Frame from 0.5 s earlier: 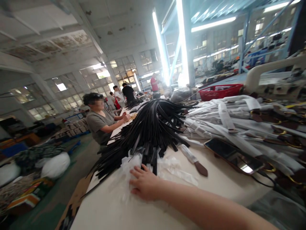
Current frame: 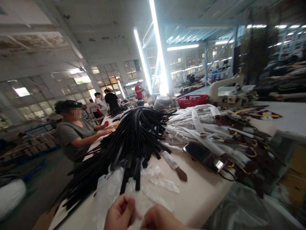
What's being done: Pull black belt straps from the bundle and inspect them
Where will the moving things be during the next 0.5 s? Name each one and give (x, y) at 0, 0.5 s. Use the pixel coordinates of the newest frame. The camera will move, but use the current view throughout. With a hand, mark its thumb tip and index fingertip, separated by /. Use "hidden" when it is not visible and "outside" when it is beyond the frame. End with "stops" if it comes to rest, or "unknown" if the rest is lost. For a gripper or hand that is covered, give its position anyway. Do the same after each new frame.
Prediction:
clear plastic sleeve: (136, 218) (124, 228)
left hand: (138, 194)/(135, 204) (132, 215)/(124, 224)
right hand: outside (150, 144)/(151, 142)

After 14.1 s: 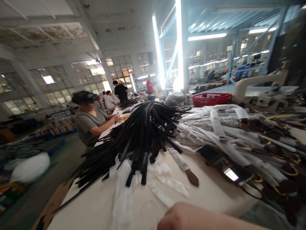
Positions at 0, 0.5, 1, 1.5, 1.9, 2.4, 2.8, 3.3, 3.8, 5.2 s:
black belt strap: hidden (164, 129) (146, 193) (183, 184) (201, 172) (200, 178) (193, 181) (197, 181) (169, 180) outside
right hand: outside (166, 140)/(168, 137) outside (151, 227)/(151, 229) (157, 198)/(158, 201) (159, 209)/(158, 210) (153, 226)/(154, 228) (154, 229)/outside outside outside

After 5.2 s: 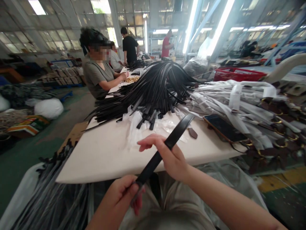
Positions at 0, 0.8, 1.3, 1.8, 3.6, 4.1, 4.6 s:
black belt strap: (160, 155) (101, 177) hidden hidden hidden hidden hidden
black belt strap: hidden hidden hidden hidden (177, 92) (170, 97) (174, 113)
clear plastic sleeve: (135, 197) (87, 220) hidden hidden hidden hidden hidden
left hand: (143, 182)/(143, 199) (99, 189)/(104, 199) unknown
right hand: (157, 138)/(138, 144) (96, 158)/(79, 168) (143, 155)/(139, 147) (154, 153)/(150, 148) (167, 110)/(168, 110) (161, 118)/(168, 123) (149, 141)/(156, 142)

